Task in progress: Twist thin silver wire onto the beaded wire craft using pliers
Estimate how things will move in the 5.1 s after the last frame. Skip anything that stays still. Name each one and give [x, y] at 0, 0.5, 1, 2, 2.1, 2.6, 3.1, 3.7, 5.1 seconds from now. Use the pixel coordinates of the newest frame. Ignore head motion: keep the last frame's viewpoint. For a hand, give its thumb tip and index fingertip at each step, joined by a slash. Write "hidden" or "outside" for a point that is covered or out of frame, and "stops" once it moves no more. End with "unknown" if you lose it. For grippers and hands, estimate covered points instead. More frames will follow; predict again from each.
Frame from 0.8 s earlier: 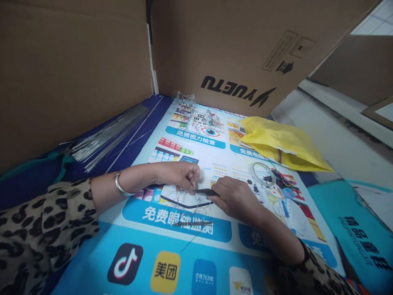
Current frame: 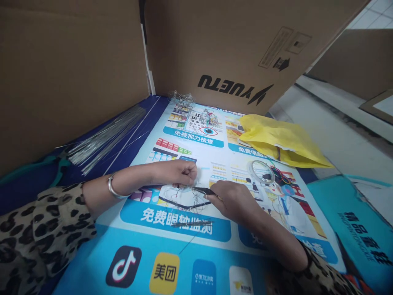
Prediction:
yellow-handled needle-nose pliers: [209, 192] [208, 191] [207, 190] [204, 191] [204, 192] [207, 188] [206, 188] [218, 179] [210, 189]
beaded silver wire craft: [187, 198] [185, 194] [188, 192] [191, 194] [191, 194] [191, 195] [190, 196] [192, 188] [193, 197]
left hand: [194, 184]/[194, 183] [192, 178]/[185, 183] [188, 184]/[184, 191] [188, 187]/[186, 194] [188, 187]/[186, 194] [186, 186]/[195, 190] [190, 190]/[192, 195] [192, 177]/[188, 179] [194, 182]/[189, 186]
right hand: [208, 196]/[214, 196] [207, 196]/[213, 195] [207, 195]/[213, 193] [208, 195]/[211, 196] [207, 194]/[212, 195] [206, 192]/[212, 191] [205, 193]/[212, 190] [214, 182]/[215, 181] [208, 193]/[208, 197]

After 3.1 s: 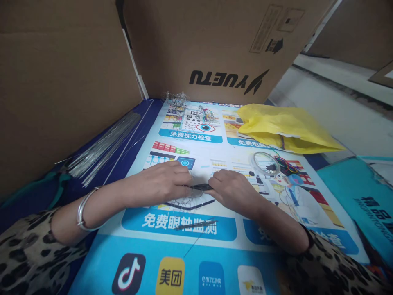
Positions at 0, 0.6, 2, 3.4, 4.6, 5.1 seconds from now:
yellow-handled needle-nose pliers: [207, 187] [217, 177] [209, 187] [212, 186] [219, 181] [211, 191]
beaded silver wire craft: [189, 197] [190, 189] [192, 198] [193, 200] [195, 200] [194, 207]
left hand: [187, 192]/[191, 196] [189, 177]/[186, 180] [192, 183]/[188, 187] [195, 186]/[190, 191] [195, 191]/[190, 190] [195, 196]/[192, 193]
right hand: [206, 192]/[213, 188] [213, 180]/[215, 179] [208, 192]/[208, 196] [208, 189]/[209, 190] [220, 183]/[218, 180] [218, 189]/[217, 191]

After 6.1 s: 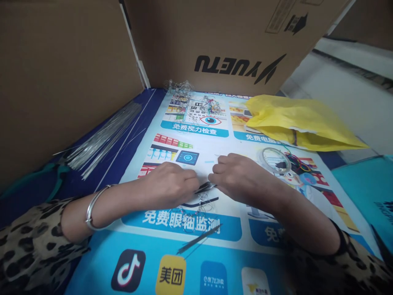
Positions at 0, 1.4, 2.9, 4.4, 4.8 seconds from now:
beaded silver wire craft: [195, 204] [195, 195] [198, 200] stops
left hand: [196, 190]/[188, 190] [186, 178]/[184, 182] [196, 191]/[196, 187] stops
right hand: [214, 180]/[221, 187] [223, 179]/[225, 188] [217, 181]/[219, 186] stops

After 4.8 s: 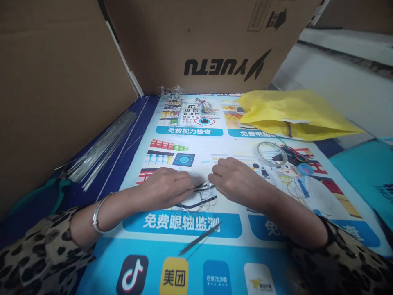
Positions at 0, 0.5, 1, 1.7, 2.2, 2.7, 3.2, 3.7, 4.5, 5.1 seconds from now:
yellow-handled needle-nose pliers: [208, 185] [208, 185] [207, 186] [205, 188] [205, 188] [210, 183] [207, 187] [209, 190] [204, 193] [204, 194]
left hand: [192, 191]/[191, 189] [192, 192]/[191, 191] [191, 190]/[186, 193] [188, 187]/[186, 192] [188, 187]/[185, 191] [181, 183]/[181, 186] [184, 186]/[183, 190] [184, 188]/[184, 193] [186, 191]/[185, 197] [186, 190]/[185, 198]
right hand: [214, 179]/[218, 185] [215, 180]/[218, 185] [217, 182]/[217, 187] [219, 189]/[217, 191] [221, 190]/[218, 193] [223, 184]/[219, 184] [223, 189]/[219, 192] [230, 195]/[224, 196] [223, 199]/[218, 199] [222, 200]/[218, 201]

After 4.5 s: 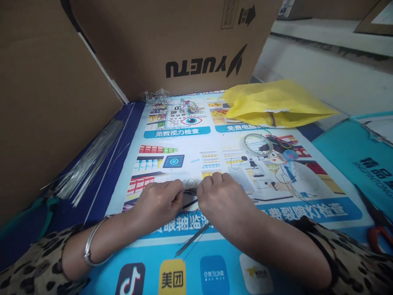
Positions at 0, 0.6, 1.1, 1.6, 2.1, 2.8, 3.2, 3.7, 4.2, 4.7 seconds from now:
yellow-handled needle-nose pliers: [195, 192] [195, 193] [197, 193] [203, 185] [201, 184] [200, 188] [198, 189] [197, 189] [197, 189] [194, 187]
beaded silver wire craft: [190, 196] [190, 196] [189, 198] [186, 200] [185, 201] [183, 206] [184, 207] [181, 206] [182, 205] [182, 203]
left hand: [177, 192]/[177, 199] [177, 192]/[177, 199] [179, 191]/[176, 197] [176, 188]/[181, 187] [177, 192]/[183, 189] [179, 195]/[184, 193] [179, 195]/[182, 195] [173, 188]/[172, 190] [175, 195]/[171, 192] [174, 199]/[173, 203]
right hand: [213, 195]/[209, 195] [213, 196]/[209, 198] [217, 193]/[213, 199] [221, 184]/[216, 188] [213, 180]/[212, 186] [210, 182]/[212, 189] [210, 184]/[210, 190] [210, 184]/[209, 191] stops

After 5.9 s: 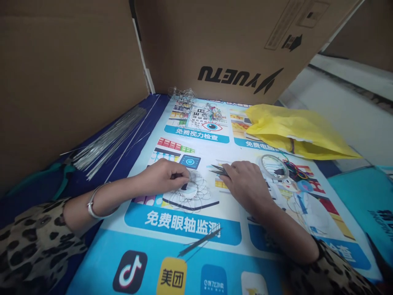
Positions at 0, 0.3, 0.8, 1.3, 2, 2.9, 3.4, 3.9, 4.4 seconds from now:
left hand: [187, 180]/[186, 184] [186, 179]/[187, 184] [187, 181]/[187, 187] [192, 181]/[188, 187] [193, 180]/[187, 188] [184, 198]/[194, 190] [190, 197]/[192, 191] [191, 197]/[193, 192] [190, 197]/[197, 188]
right hand: [223, 175]/[224, 167] [214, 184]/[211, 178] [202, 195]/[197, 184] [196, 191]/[197, 188] [201, 188]/[198, 185] [203, 187]/[202, 186] [202, 188]/[199, 186] [201, 184]/[201, 188] [201, 184]/[202, 189]

